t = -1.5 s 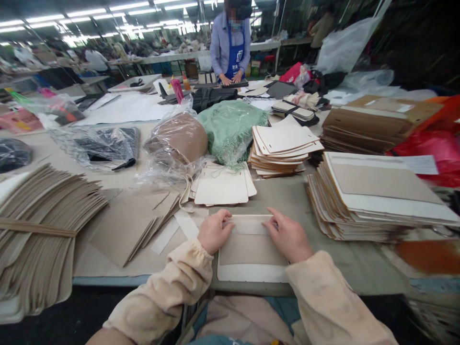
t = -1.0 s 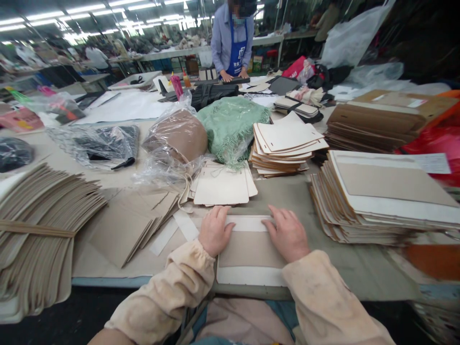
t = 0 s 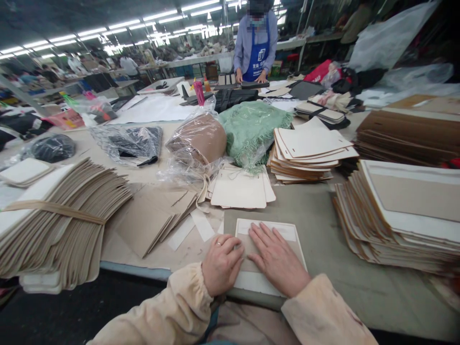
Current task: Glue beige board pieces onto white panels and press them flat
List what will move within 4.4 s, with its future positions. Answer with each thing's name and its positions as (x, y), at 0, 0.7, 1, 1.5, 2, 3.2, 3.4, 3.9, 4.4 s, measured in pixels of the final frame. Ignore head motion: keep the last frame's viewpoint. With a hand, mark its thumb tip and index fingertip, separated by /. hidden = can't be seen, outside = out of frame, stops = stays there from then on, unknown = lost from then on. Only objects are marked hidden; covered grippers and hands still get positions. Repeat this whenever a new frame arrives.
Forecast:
white panel with beige board and strip: (269, 256) (263, 256) (264, 255) (271, 256) (262, 255) (312, 286) (342, 314) (362, 322) (379, 342)
left hand: (241, 258)/(247, 252) (244, 252)/(249, 231) (243, 252)/(249, 232) (240, 252)/(249, 231) (241, 251)/(249, 231) (296, 248)/(292, 233) (338, 273)/(331, 257) (382, 302)/(357, 268) (377, 293)/(354, 266)
right hand: (250, 254)/(249, 232) (264, 261)/(273, 233) unknown

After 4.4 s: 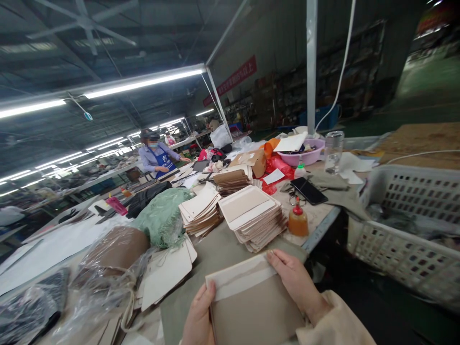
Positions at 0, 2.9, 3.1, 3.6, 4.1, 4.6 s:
white panel with beige board and strip: (253, 307) (248, 207) stops
glue bottle with red nozzle: (298, 221) (315, 248) (296, 276) (244, 302) (223, 308) (230, 303)
left hand: (216, 280)/(222, 270) (187, 331)/(198, 327) outside/(191, 326) outside/(201, 332) outside/(201, 335) outside/(201, 336)
right hand: (267, 252)/(267, 266) (292, 267)/(304, 245) (280, 294)/(288, 266) (229, 316)/(229, 295) (214, 316)/(202, 312) (221, 310)/(211, 310)

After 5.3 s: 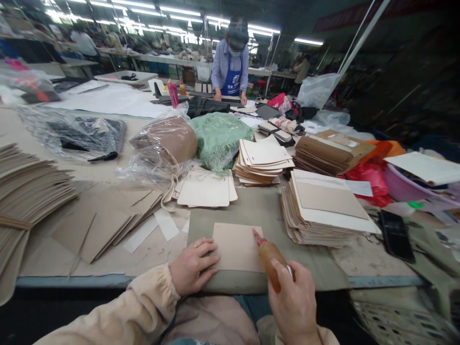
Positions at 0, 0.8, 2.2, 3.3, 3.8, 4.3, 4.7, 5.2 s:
glue bottle with red nozzle: (273, 263) (260, 268) (300, 268) hidden hidden (378, 256) stops
beige board piece: (238, 247) (239, 247) (239, 247) (239, 251) (244, 244) (245, 247) (250, 246) (303, 261)
left hand: (213, 269)/(221, 259) (203, 270)/(210, 269) (204, 270)/(212, 269) (221, 266)/(230, 236) (236, 250)/(246, 225) (231, 273)/(248, 228) (240, 276)/(247, 224) (210, 216)/(211, 196)
right hand: (275, 271)/(270, 262) (267, 278)/(266, 268) (307, 277)/(309, 267) unknown

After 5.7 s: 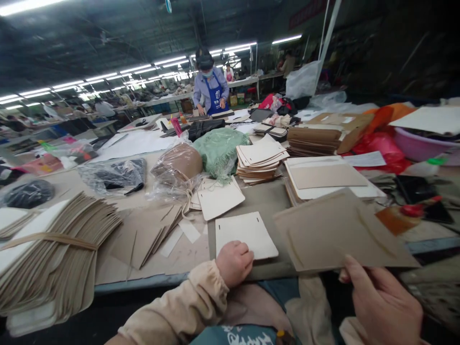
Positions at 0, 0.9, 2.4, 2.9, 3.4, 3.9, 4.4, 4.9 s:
beige board piece: (299, 238) (272, 237) (252, 239) stops
left hand: (251, 257)/(250, 259) (230, 236)/(232, 242) (226, 239)/(222, 245) stops

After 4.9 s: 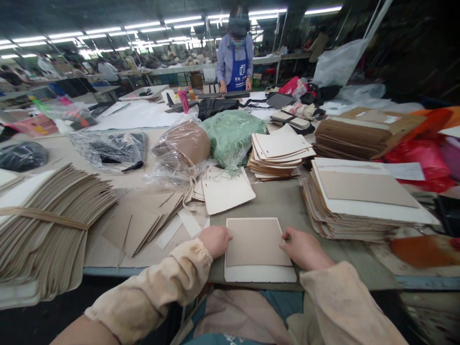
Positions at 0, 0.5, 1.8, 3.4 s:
glue bottle with red nozzle: (424, 251) (424, 251) (424, 251) (299, 263)
left hand: (231, 235)/(225, 239) (231, 234)/(225, 239) (264, 269)/(259, 234) (234, 269)/(240, 264)
right hand: (284, 244)/(285, 241) (284, 243)/(286, 242) (266, 242)/(269, 223) (299, 275)/(300, 253)

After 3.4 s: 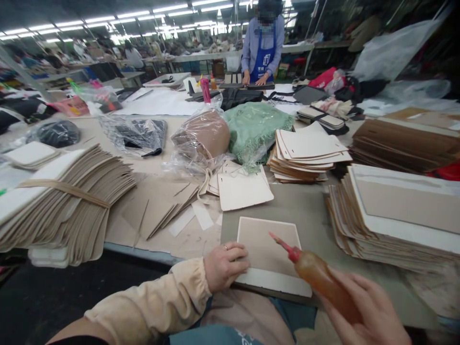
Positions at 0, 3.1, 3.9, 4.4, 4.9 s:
glue bottle with red nozzle: (323, 281) hidden hidden outside outside
translucent white strip: (202, 215) (202, 212) (165, 203) (270, 298) (287, 322)
left hand: (245, 270)/(251, 266) (201, 223)/(203, 222) (143, 198)/(154, 202) (269, 333)/(275, 316) (270, 302)/(282, 282)

